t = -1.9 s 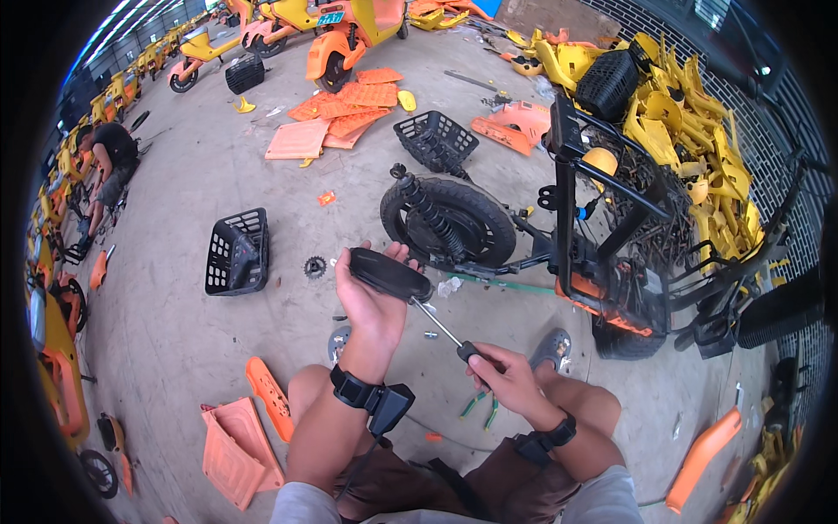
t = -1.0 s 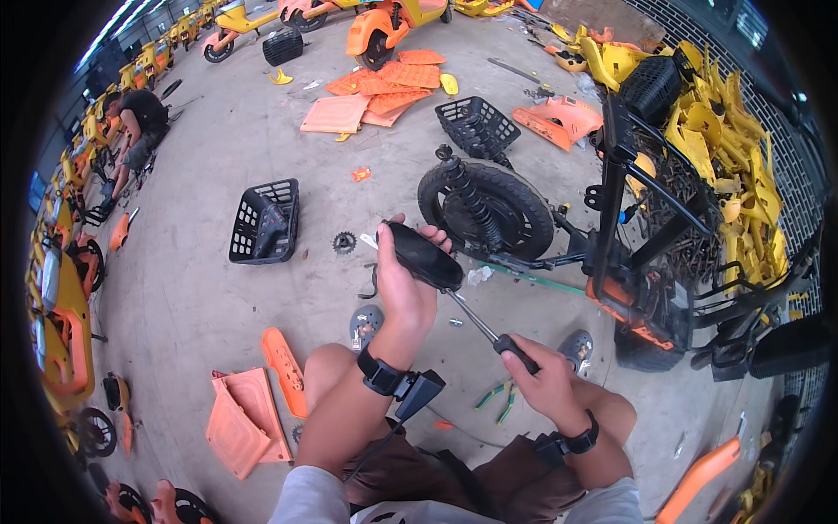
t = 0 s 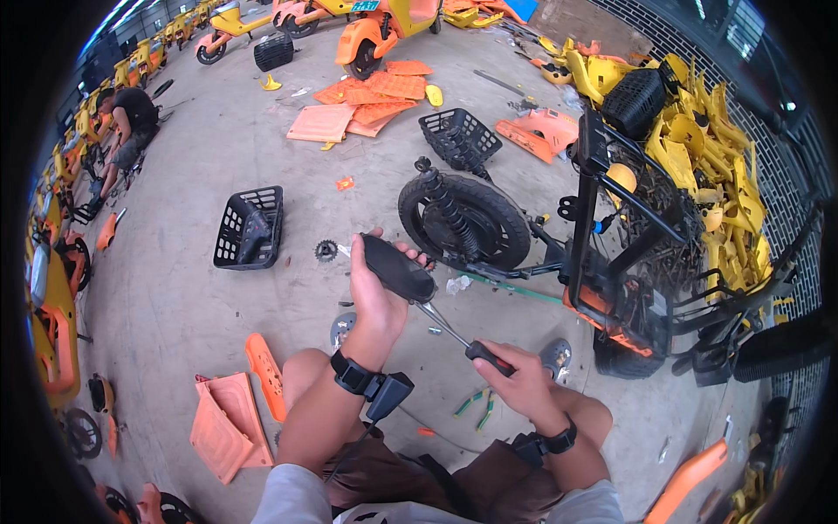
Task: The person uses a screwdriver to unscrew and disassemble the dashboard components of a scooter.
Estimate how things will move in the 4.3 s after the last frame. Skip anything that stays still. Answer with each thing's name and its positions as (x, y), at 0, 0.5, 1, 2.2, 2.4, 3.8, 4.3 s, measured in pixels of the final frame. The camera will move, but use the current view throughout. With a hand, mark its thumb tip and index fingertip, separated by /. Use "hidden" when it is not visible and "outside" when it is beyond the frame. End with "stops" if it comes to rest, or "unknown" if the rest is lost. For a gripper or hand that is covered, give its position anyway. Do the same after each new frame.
black oval dashboard unit: (397, 270) (408, 272) (405, 273) (453, 288) (455, 288) (448, 288) (448, 288)
black and red screwdriver: (474, 350) (483, 349) (500, 335) (565, 286) (569, 290) (554, 296) (559, 289)
left hand: (354, 236)/(382, 233) (367, 243)/(393, 239) (370, 246)/(392, 243) (433, 252)/(441, 250) (436, 254)/(444, 252) (429, 254)/(438, 252) (427, 253)/(438, 251)
right hand: (477, 364)/(479, 342) (486, 363)/(489, 341) (520, 349)/(507, 333) (615, 295)/(621, 238) (602, 305)/(619, 240) (584, 282)/(592, 233) (590, 276)/(599, 232)

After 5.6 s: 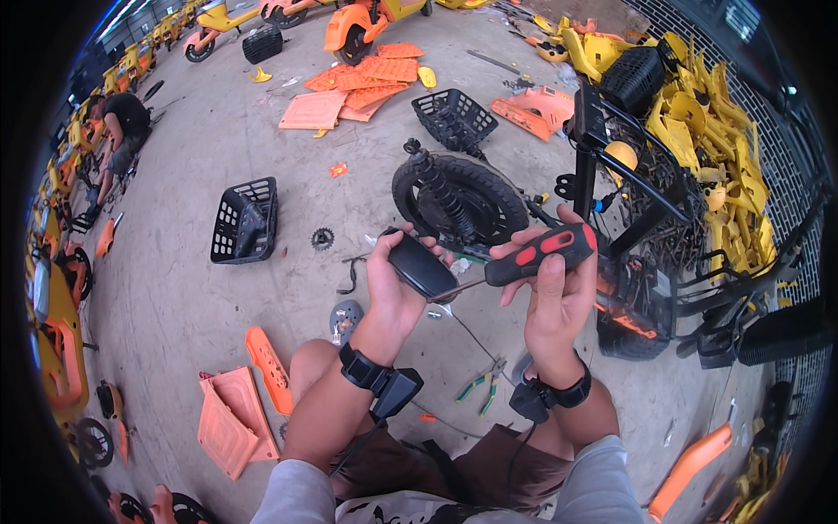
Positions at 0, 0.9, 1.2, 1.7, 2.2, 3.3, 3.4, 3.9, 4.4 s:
black oval dashboard unit: (422, 266) (422, 266) (421, 266) (424, 266) (419, 268) (410, 265) stops
black and red screwdriver: (519, 263) (519, 256) (519, 254) (526, 261) (510, 274) (496, 274) (490, 271) (491, 271) (482, 265)
left hand: (399, 235)/(412, 228) (399, 234)/(412, 226) (400, 234)/(413, 225) (401, 233)/(416, 226) (399, 236)/(408, 227) (389, 235)/(395, 226) (388, 235)/(393, 225) stops
right hand: (550, 254)/(561, 206) (556, 242)/(559, 204) (553, 236)/(557, 201) (553, 253)/(560, 208) (508, 295)/(558, 218) (537, 273)/(554, 225) (525, 277)/(534, 234) (540, 267)/(543, 216) (541, 257)/(531, 213)

